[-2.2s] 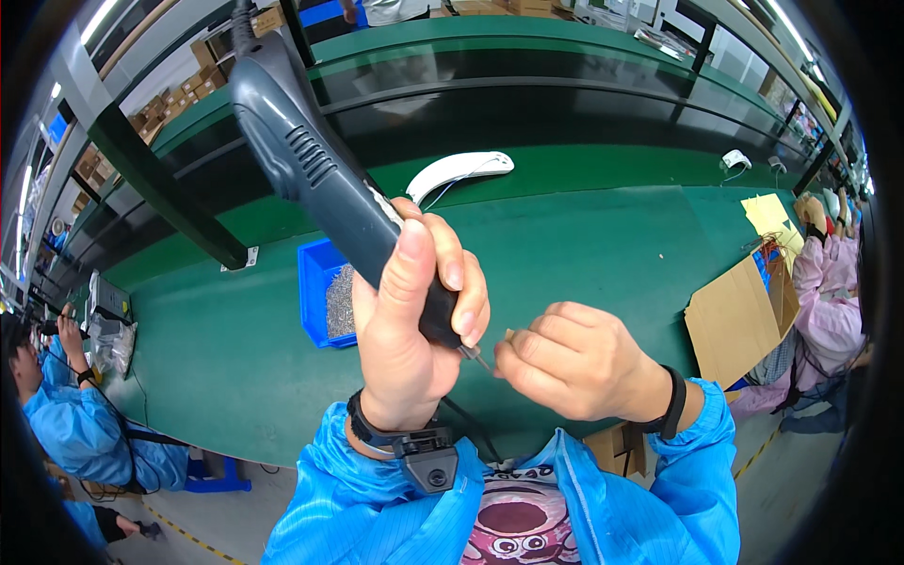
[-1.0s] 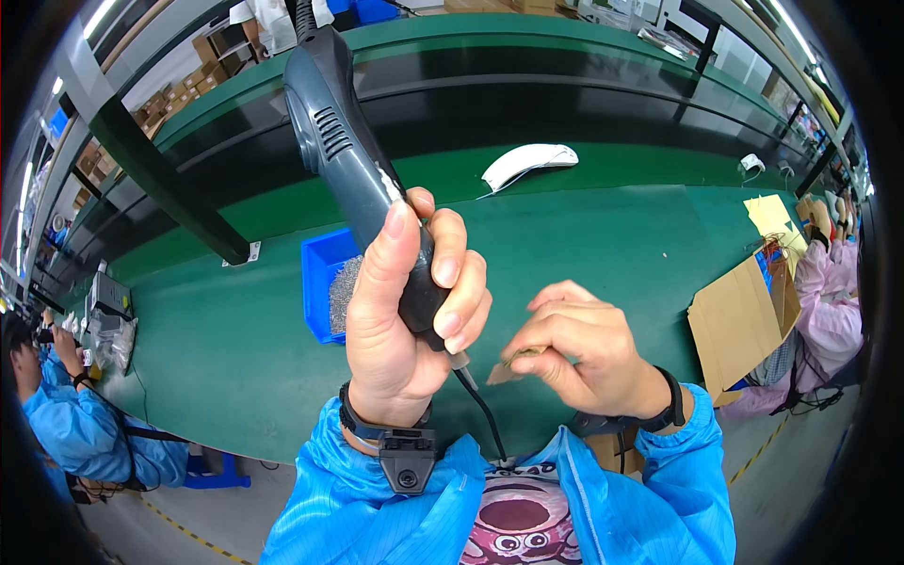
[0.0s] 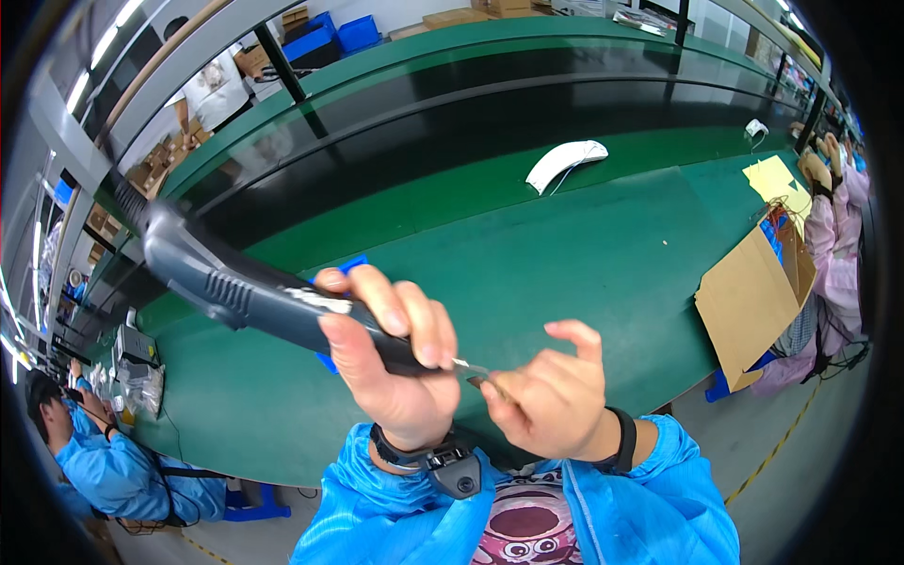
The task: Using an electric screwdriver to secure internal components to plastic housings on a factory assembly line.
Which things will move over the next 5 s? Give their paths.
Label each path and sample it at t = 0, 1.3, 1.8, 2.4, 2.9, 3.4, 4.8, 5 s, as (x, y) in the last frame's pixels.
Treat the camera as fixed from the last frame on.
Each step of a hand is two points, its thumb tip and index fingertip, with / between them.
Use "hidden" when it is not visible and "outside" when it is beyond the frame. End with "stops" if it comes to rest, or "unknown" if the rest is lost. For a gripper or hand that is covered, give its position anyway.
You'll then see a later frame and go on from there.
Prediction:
dark electric screwdriver: (282, 304) (182, 339) (170, 332) (158, 338) (155, 337) (152, 336) (156, 324) (157, 318)
small brown cardboard scrap: (487, 381) (323, 427) (315, 406) (274, 429) (278, 424) (254, 418) (304, 348) (266, 352)
left hand: (313, 328)/(351, 274) (173, 352)/(203, 331) (168, 344)/(193, 327) (154, 349)/(176, 333) unknown
right hand: (486, 392)/(495, 389) (334, 433)/(323, 421) (315, 410)/(314, 410) (271, 435)/(269, 431) (273, 439)/(272, 430) (254, 420)/(248, 407) (301, 340)/(303, 330) (266, 357)/(262, 340)

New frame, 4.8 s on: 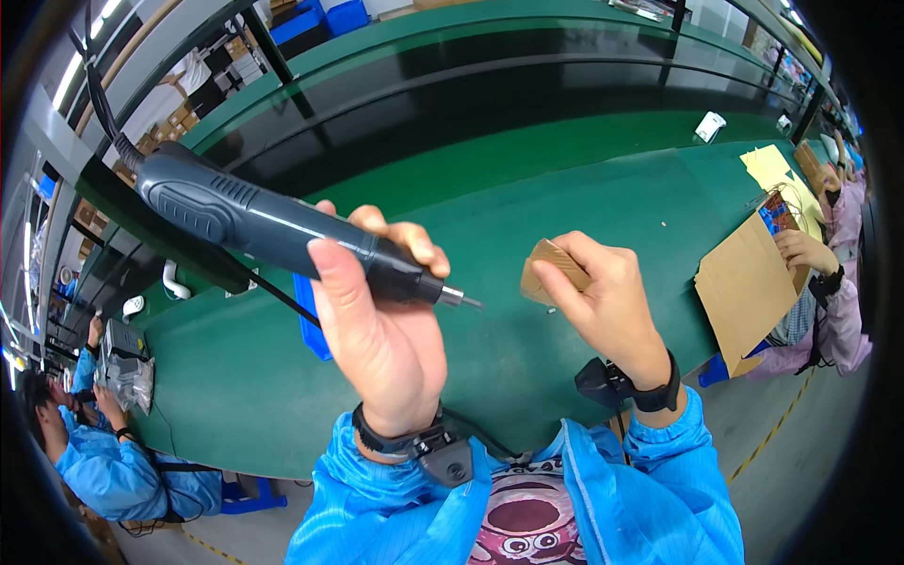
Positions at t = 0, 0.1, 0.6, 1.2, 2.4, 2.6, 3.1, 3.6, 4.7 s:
dark electric screwdriver: (290, 233) (291, 222) (251, 235) (245, 240) (368, 225) (364, 227) (482, 192) (549, 199) (582, 231)
small brown cardboard scrap: (551, 271) (539, 271) (520, 286) (425, 330) (599, 267) (599, 267) (599, 267) hidden hidden
white plastic housing with wires: (172, 281) (172, 281) (172, 281) (172, 281) (172, 281) (172, 281) (172, 281) (226, 248) (285, 195)
left hand: (303, 257)/(343, 201) (306, 249)/(343, 196) (237, 263)/(282, 207) (226, 267)/(270, 205) (438, 275)/(432, 240) (426, 275)/(423, 240) (487, 311)/(452, 240) (221, 254)/(222, 238) (270, 191)/(270, 186)
right hand: (545, 261)/(547, 247) (533, 280)/(532, 253) (528, 293)/(520, 287) (440, 341)/(453, 331) (508, 322)/(515, 320) (489, 324)/(495, 321) (472, 310)/(455, 242) (506, 269)/(518, 195) (554, 300)/(543, 223)

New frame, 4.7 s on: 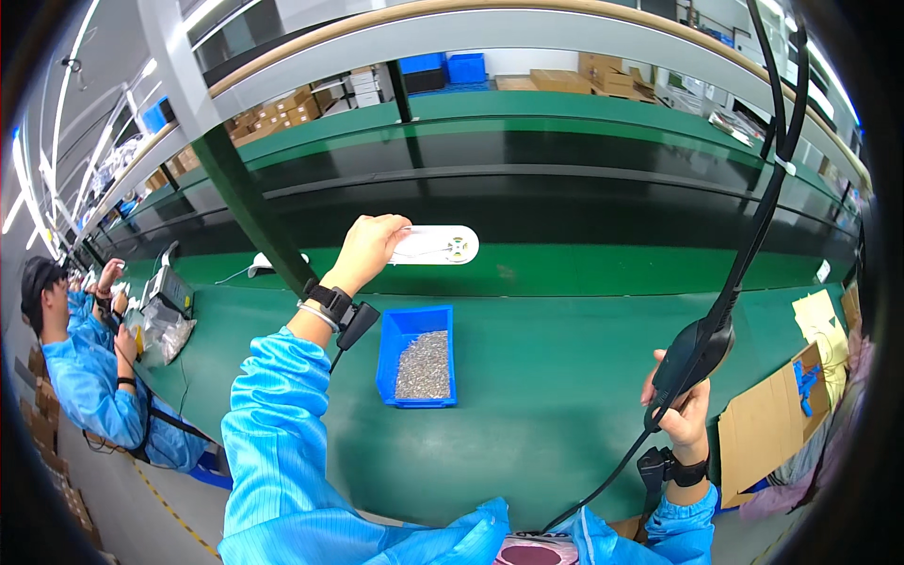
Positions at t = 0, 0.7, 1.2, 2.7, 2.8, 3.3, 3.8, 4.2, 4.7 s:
dark electric screwdriver: (688, 364) (710, 364) (684, 364) (684, 347) (686, 349) (687, 349) (709, 388) (699, 396) (692, 419)
white plastic housing with wires: (427, 246) (250, 384) (517, 444) stops
white plastic housing with wires: (268, 261) (268, 261) (268, 261) (492, 510) (513, 494) (517, 486) stops
left hand: (404, 232)/(405, 228) (224, 411)/(227, 408) (517, 435)/(515, 420) (486, 532)/(492, 491) (518, 521)/(528, 481) (415, 352)/(414, 333) (425, 360)/(422, 355) (422, 363)/(423, 359) (507, 531)/(498, 521)
right hand: (653, 416)/(657, 350) (662, 398)/(684, 342) (636, 402)/(656, 340) (637, 383)/(657, 355) (639, 385)/(656, 358) (651, 380)/(651, 347) (719, 412)/(681, 344) (692, 432)/(658, 366) (719, 447)/(677, 375)

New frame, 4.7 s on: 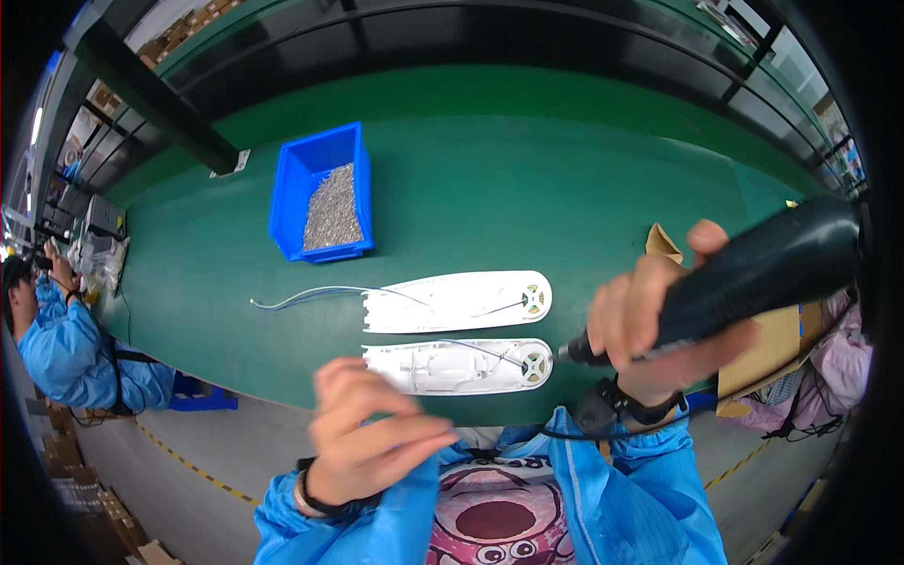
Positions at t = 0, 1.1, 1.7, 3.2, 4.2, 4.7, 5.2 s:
dark electric screwdriver: (727, 287) (705, 390) (694, 351) (669, 372) (640, 346) (715, 249) (712, 234)
white plastic housing with wires: (456, 366) (456, 366) (456, 366) (462, 368) (466, 367) (172, 366) (395, 62)
left hand: (446, 438)/(429, 424) (499, 407)/(493, 402) (487, 402)/(483, 390) (469, 400)/(454, 337) (486, 387)/(467, 326) (227, 380)/(164, 335) (395, 86)/(391, 47)
right hand: (766, 348)/(699, 204) (693, 473)/(628, 341) (703, 437)/(607, 274) (654, 435)/(614, 310) (631, 383)/(605, 286) (716, 276)/(684, 197) (695, 281)/(674, 202)

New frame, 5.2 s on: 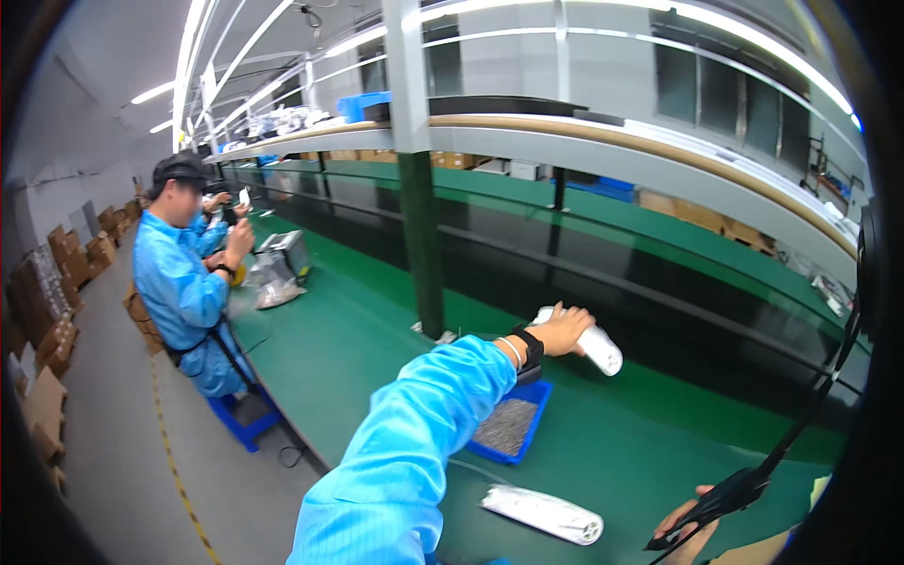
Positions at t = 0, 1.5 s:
white plastic housing with wires: (586, 340) (647, 376)
left hand: (577, 356)/(588, 326) (560, 520)/(566, 514)
right hand: (690, 526)/(702, 486) (708, 524)/(695, 467)

